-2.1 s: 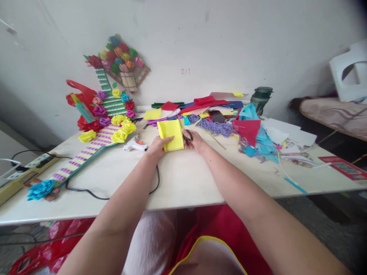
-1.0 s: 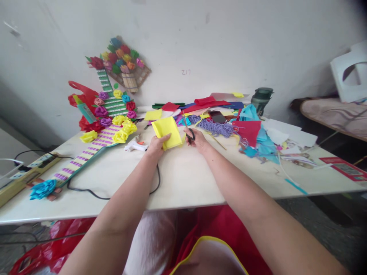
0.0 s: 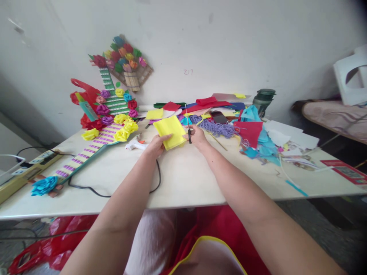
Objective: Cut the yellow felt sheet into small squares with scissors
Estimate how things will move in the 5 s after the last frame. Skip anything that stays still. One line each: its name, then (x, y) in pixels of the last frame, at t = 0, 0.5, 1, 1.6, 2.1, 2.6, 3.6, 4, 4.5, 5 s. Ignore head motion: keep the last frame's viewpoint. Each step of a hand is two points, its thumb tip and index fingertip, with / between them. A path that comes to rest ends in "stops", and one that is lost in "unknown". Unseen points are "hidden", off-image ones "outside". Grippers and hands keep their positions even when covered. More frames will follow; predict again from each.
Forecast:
folded yellow felt sheet: (171, 132) (172, 132) (150, 127) (160, 130) (143, 132) (158, 133) (154, 132) stops
black-handled scissors: (189, 132) (194, 130) (183, 140) (179, 142) (178, 141) (177, 141) stops
left hand: (173, 136)/(173, 131) (173, 138)/(172, 134) (156, 124)/(153, 121) (162, 127)/(159, 126) (149, 129)/(144, 128) (161, 129)/(160, 128) (158, 128)/(154, 127) stops
right hand: (182, 135)/(185, 128) (185, 131)/(190, 125) (176, 138)/(180, 141) (175, 136)/(174, 142) (174, 137)/(174, 143) (172, 137)/(173, 143) (170, 139)/(172, 145) stops

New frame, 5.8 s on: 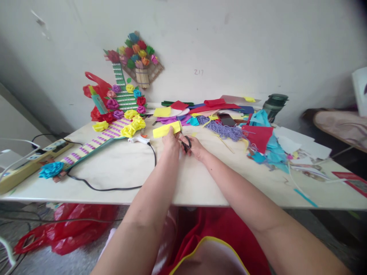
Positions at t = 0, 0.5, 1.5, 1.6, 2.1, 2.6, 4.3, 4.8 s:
black-handled scissors: (184, 141) (184, 141) (185, 141) (185, 141) (187, 140) (187, 140) (190, 140) (199, 138)
right hand: (180, 135)/(179, 141) (180, 135)/(179, 141) (180, 135)/(180, 141) (182, 134)/(179, 140) (182, 133)/(180, 139) (181, 134)/(181, 140) (185, 131)/(181, 139) (194, 143)/(199, 144)

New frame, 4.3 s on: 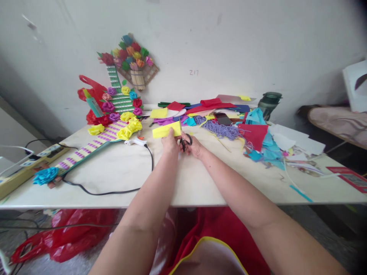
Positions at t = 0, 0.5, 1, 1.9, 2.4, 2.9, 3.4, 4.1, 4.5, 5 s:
folded yellow felt sheet: (167, 130) (160, 129) (171, 129) (188, 130) (188, 136) (187, 139) (184, 134) (176, 130) (174, 128) (174, 128)
black-handled scissors: (184, 141) (194, 139) (200, 145) (200, 145) (200, 145) (200, 145) (200, 145) (196, 144) (199, 141) (214, 128)
left hand: (172, 128)/(171, 129) (165, 127)/(161, 126) (177, 126)/(172, 124) (191, 131)/(189, 128) (181, 129)/(183, 130) (185, 134)/(185, 132) (181, 130)/(180, 129) (173, 128)/(172, 126) (170, 126)/(169, 124) (169, 127)/(168, 124)
right hand: (182, 131)/(178, 140) (190, 144)/(196, 144) (194, 126)/(191, 135) (198, 127)/(198, 125) (198, 131)/(195, 129) (197, 133)/(194, 130) (194, 133)/(197, 134) (197, 145)/(197, 141) (200, 144)/(198, 141) (207, 129)/(205, 132)

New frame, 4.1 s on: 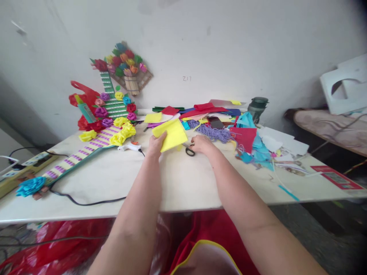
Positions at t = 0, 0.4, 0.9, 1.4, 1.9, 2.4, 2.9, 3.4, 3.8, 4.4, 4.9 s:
black-handled scissors: (189, 148) (191, 145) (203, 133) (202, 142) (195, 141) (192, 140) stops
right hand: (191, 149)/(191, 145) (194, 148)/(192, 145) (200, 133)/(198, 137) (199, 138)/(198, 147) (190, 138)/(190, 144) (187, 135)/(187, 142) (185, 135)/(185, 142) stops

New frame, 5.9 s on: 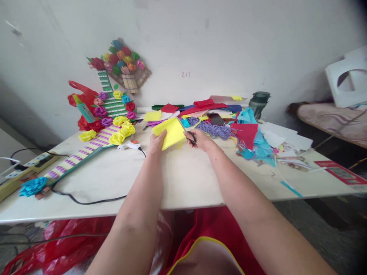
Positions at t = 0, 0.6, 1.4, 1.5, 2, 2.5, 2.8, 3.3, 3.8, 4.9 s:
folded yellow felt sheet: (171, 132) (174, 135) (174, 135) (174, 135) (175, 136) (175, 136) (174, 136) (158, 127) stops
left hand: (167, 130)/(166, 129) (170, 132)/(170, 131) (171, 132)/(170, 130) (170, 132)/(170, 130) (171, 133)/(171, 131) (171, 133)/(171, 132) (171, 134)/(171, 132) (154, 128)/(151, 126) stops
right hand: (183, 133)/(188, 138) (185, 131)/(188, 138) (184, 133)/(189, 137) (183, 133)/(188, 137) (186, 130)/(188, 138) (185, 130)/(190, 137) (184, 130)/(190, 136) (190, 129)/(192, 133) (195, 137)/(198, 135) unknown

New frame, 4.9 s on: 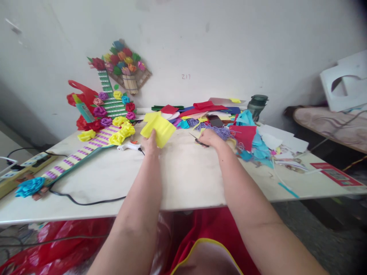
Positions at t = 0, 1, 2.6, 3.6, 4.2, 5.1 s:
folded yellow felt sheet: (159, 129) (163, 130) (180, 144) (182, 147) (183, 144) (169, 133)
left hand: (154, 129)/(152, 127) (158, 129)/(155, 127) (173, 134)/(174, 135) (178, 134)/(177, 137) (176, 133)/(178, 138) (158, 129)/(159, 134)

